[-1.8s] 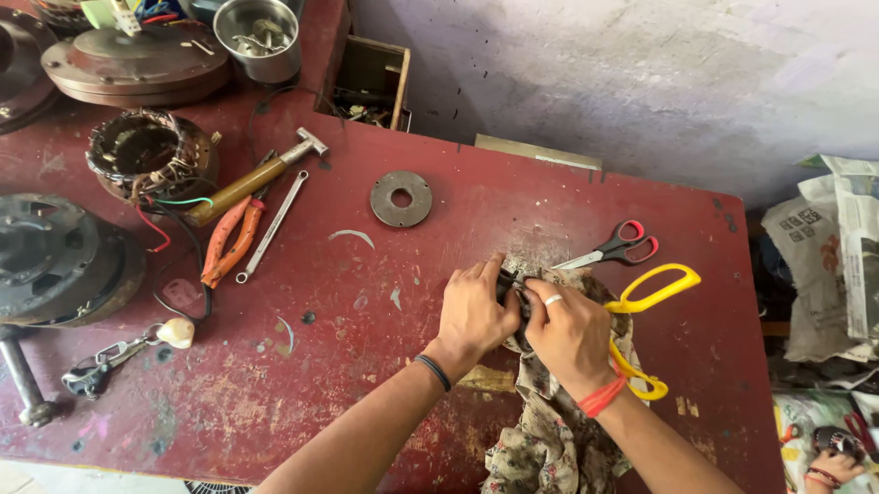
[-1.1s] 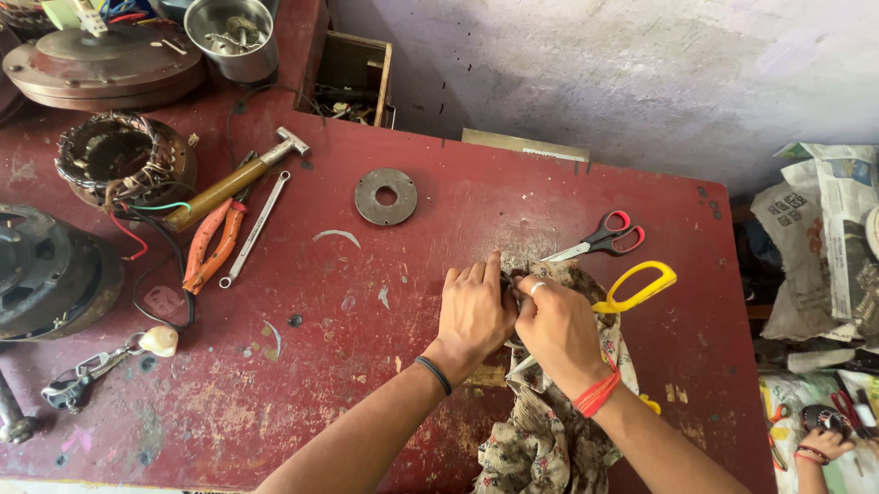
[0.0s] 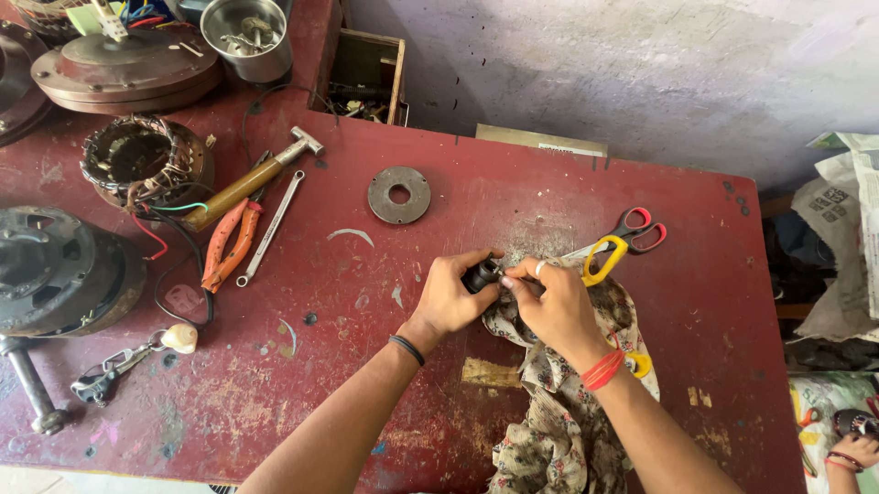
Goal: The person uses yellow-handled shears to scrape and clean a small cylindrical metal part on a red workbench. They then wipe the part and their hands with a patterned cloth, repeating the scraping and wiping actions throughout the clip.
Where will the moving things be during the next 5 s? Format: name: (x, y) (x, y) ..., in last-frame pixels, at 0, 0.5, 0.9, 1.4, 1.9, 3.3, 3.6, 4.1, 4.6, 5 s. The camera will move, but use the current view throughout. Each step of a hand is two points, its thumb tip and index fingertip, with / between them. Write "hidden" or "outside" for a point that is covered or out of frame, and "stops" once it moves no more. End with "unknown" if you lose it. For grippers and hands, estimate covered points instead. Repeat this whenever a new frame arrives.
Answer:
yellow-handled shears: (593, 281) (591, 335) (591, 353) (586, 349) (582, 346) (558, 329) (531, 341) (533, 333) (737, 317) (584, 313)
small dark cylindrical gear part: (481, 276) (489, 289) (504, 299) (506, 298) (488, 305) (484, 266) (481, 262) (482, 267) (469, 257) (477, 264)
left hand: (496, 287)/(497, 255) (502, 298)/(501, 255) (507, 303)/(498, 254) (508, 306)/(499, 255) (493, 317)/(488, 256) (495, 277)/(487, 243) (490, 274)/(484, 242) (492, 272)/(481, 240) (479, 260)/(475, 243) (491, 272)/(478, 246)
right hand: (509, 281)/(509, 274) (512, 294)/(514, 291) (516, 298)/(517, 300) (519, 302)/(518, 300) (509, 305)/(505, 294) (509, 270)/(507, 259) (503, 266)/(506, 257) (523, 261)/(520, 245) (649, 256)/(647, 239) (518, 301)/(523, 291)

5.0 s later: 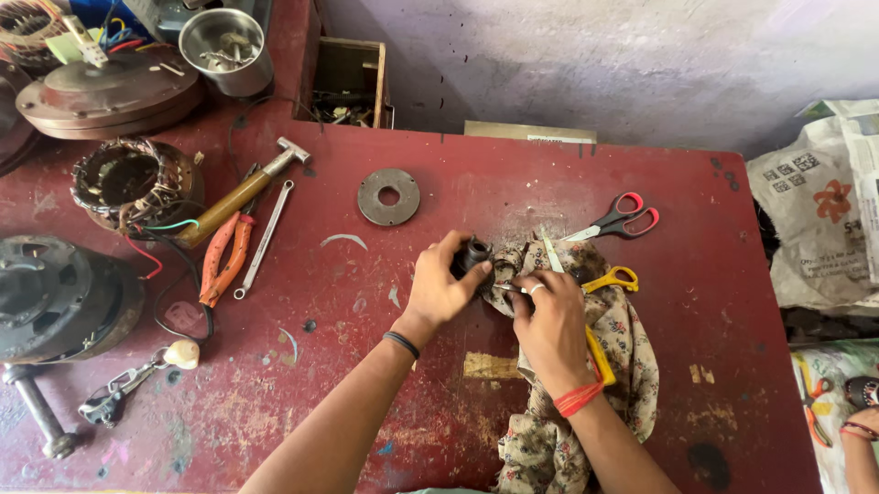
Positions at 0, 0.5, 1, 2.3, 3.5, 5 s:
yellow-handled shears: (580, 299) (565, 336) (552, 337) (558, 318) (547, 348) (526, 360)
small dark cylindrical gear part: (471, 259) (477, 263) (481, 267) (483, 267) (480, 266) (491, 274)
left hand: (485, 266)/(471, 242) (491, 272)/(483, 247) (492, 272)/(482, 253) (492, 274)/(479, 256) (491, 271)/(479, 255) (498, 290)/(491, 258)
right hand: (514, 293)/(518, 282) (499, 290)/(508, 283) (499, 283)/(504, 277) (503, 279)/(503, 278) (498, 279)/(504, 280) (507, 286)/(512, 290)

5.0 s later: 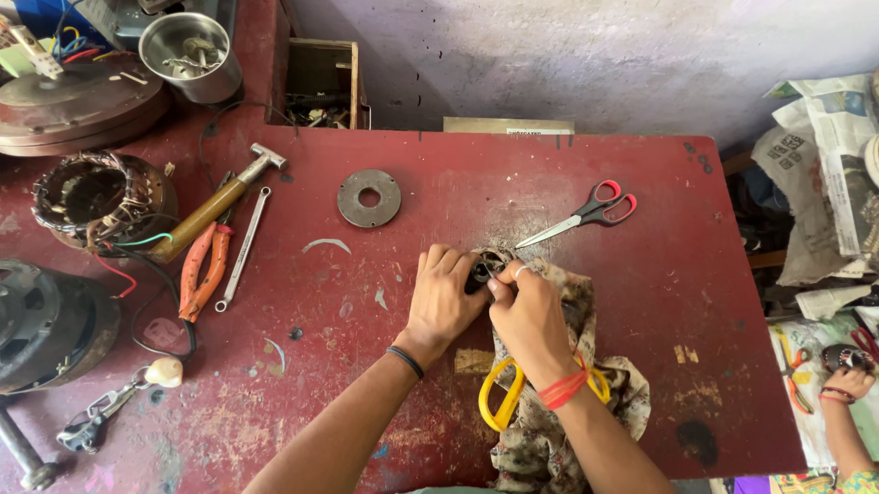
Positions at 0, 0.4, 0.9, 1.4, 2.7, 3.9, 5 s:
yellow-handled shears: (519, 354) (547, 331) (551, 334) (579, 367) (555, 324) (557, 300) (568, 276)
small dark cylindrical gear part: (481, 270) (479, 270) (479, 267) (460, 266) (462, 236) (470, 234) (456, 236)
left hand: (488, 286)/(479, 254) (488, 285)/(477, 253) (488, 281)/(477, 254) (483, 277)/(459, 234) (467, 240)/(455, 218) (482, 243)/(472, 219) (468, 245)/(460, 220)
right hand: (497, 282)/(502, 285) (499, 285)/(497, 279) (496, 276)/(499, 276) (518, 282)/(521, 280) (490, 257)/(492, 251) (487, 242)/(485, 240) (496, 216)/(497, 215)

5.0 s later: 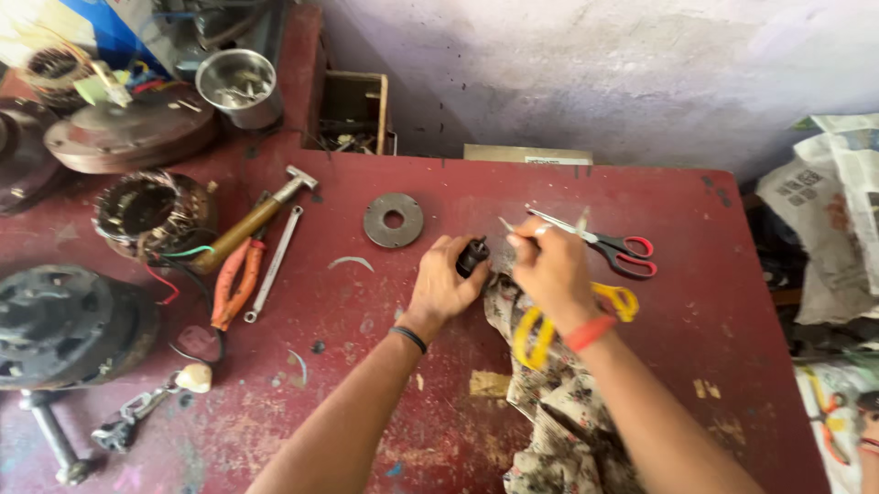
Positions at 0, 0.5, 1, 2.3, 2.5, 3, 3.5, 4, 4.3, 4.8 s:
yellow-handled shears: (563, 291) (655, 358) (656, 336) stops
small dark cylindrical gear part: (472, 257) (485, 268) (488, 271) (498, 280) (494, 279) stops
floral patterned cloth: (563, 391) (563, 391) (577, 379) (543, 352) (547, 354) (556, 355) (547, 352) (544, 355) (543, 355) (550, 352)
left hand: (484, 265)/(477, 241) (491, 276)/(485, 243) (494, 278)/(486, 240) (496, 294)/(497, 256) (497, 291)/(493, 248) (496, 282)/(489, 243) (499, 288)/(490, 240) (497, 292)/(499, 244) (499, 291)/(498, 244) (498, 280)/(488, 236)
right hand: (511, 238)/(512, 238) (602, 297)/(604, 289) outside/(583, 460) (503, 285)/(508, 311) (527, 306)/(530, 323) (533, 295)/(531, 269) (539, 286)/(532, 266) (508, 274)/(516, 285) (506, 282)/(512, 274) (553, 283)/(556, 263)

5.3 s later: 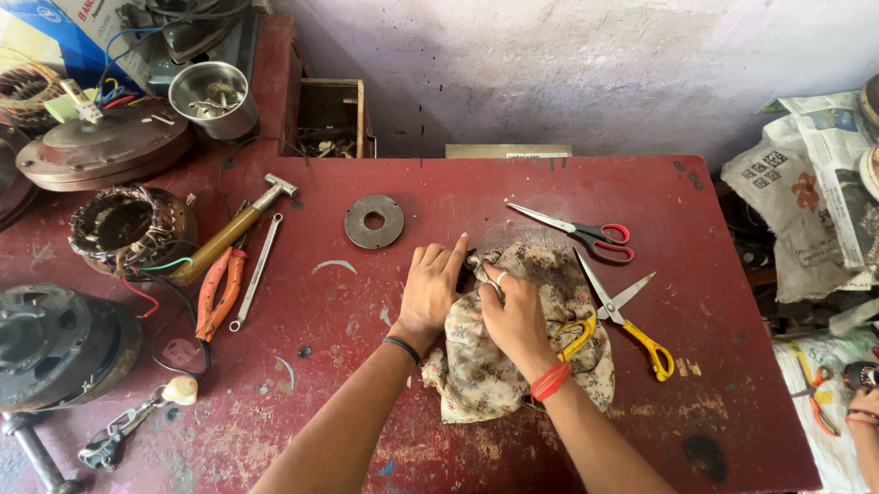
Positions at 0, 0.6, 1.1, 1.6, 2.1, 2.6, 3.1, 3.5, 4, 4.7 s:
small dark cylindrical gear part: (468, 270) (471, 268) (466, 257) (447, 271) stops
floral patterned cloth: (508, 340) (506, 330) (499, 330) (519, 347) (536, 334) (534, 329) (517, 326) (514, 326) (527, 323) (552, 328)
left hand: (475, 280)/(461, 231) (467, 280)/(466, 234) (470, 280)/(457, 223) (453, 310)/(433, 257) (421, 289)/(484, 306) (454, 307)/(498, 322) (478, 334)/(494, 321) (465, 318)/(499, 322) (438, 298)/(523, 322) (459, 281)/(493, 300)
right hand: (489, 287)/(485, 271) (513, 254)/(507, 256) (475, 254)/(490, 265) (567, 368)/(567, 346) (462, 364)/(465, 327) (483, 300)/(487, 308) (697, 257)/(621, 228) (679, 251)/(607, 232) (528, 341)/(516, 319) (471, 330)/(461, 305)

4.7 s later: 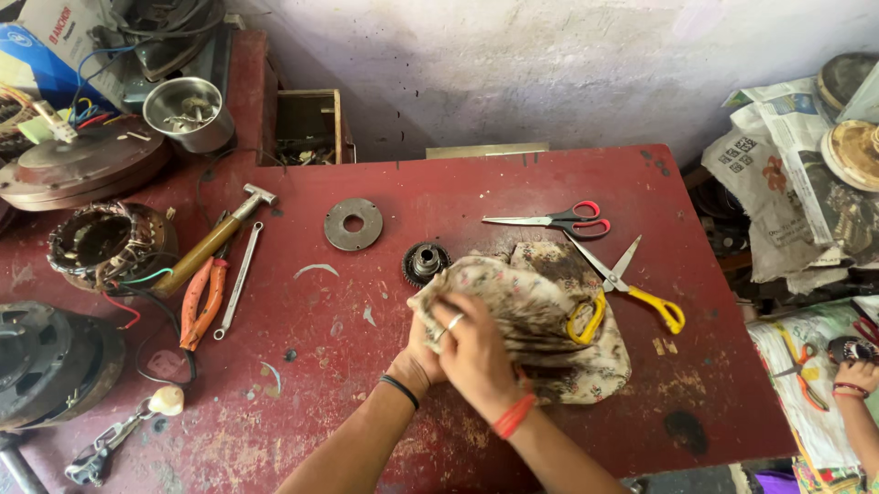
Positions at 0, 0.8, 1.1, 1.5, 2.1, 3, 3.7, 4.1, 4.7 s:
floral patterned cloth: (529, 318) (528, 324) (539, 319) (620, 310) (614, 302) (618, 293) (604, 299) (583, 308) (593, 310)
left hand: (438, 279)/(472, 295) (437, 290)/(465, 303) (453, 298)/(495, 307) (455, 293)/(507, 302) (499, 312)/(493, 304) (519, 328)/(522, 291) (469, 266)/(482, 262) (510, 286)/(530, 281) (636, 329)/(604, 281)
right hand: (450, 324)/(439, 300) (443, 328)/(438, 309) (460, 291)/(460, 287) (726, 277)/(729, 263) (550, 333)/(569, 287) (574, 263)/(493, 271) (492, 347)/(470, 335) outside (767, 193)/(704, 179)

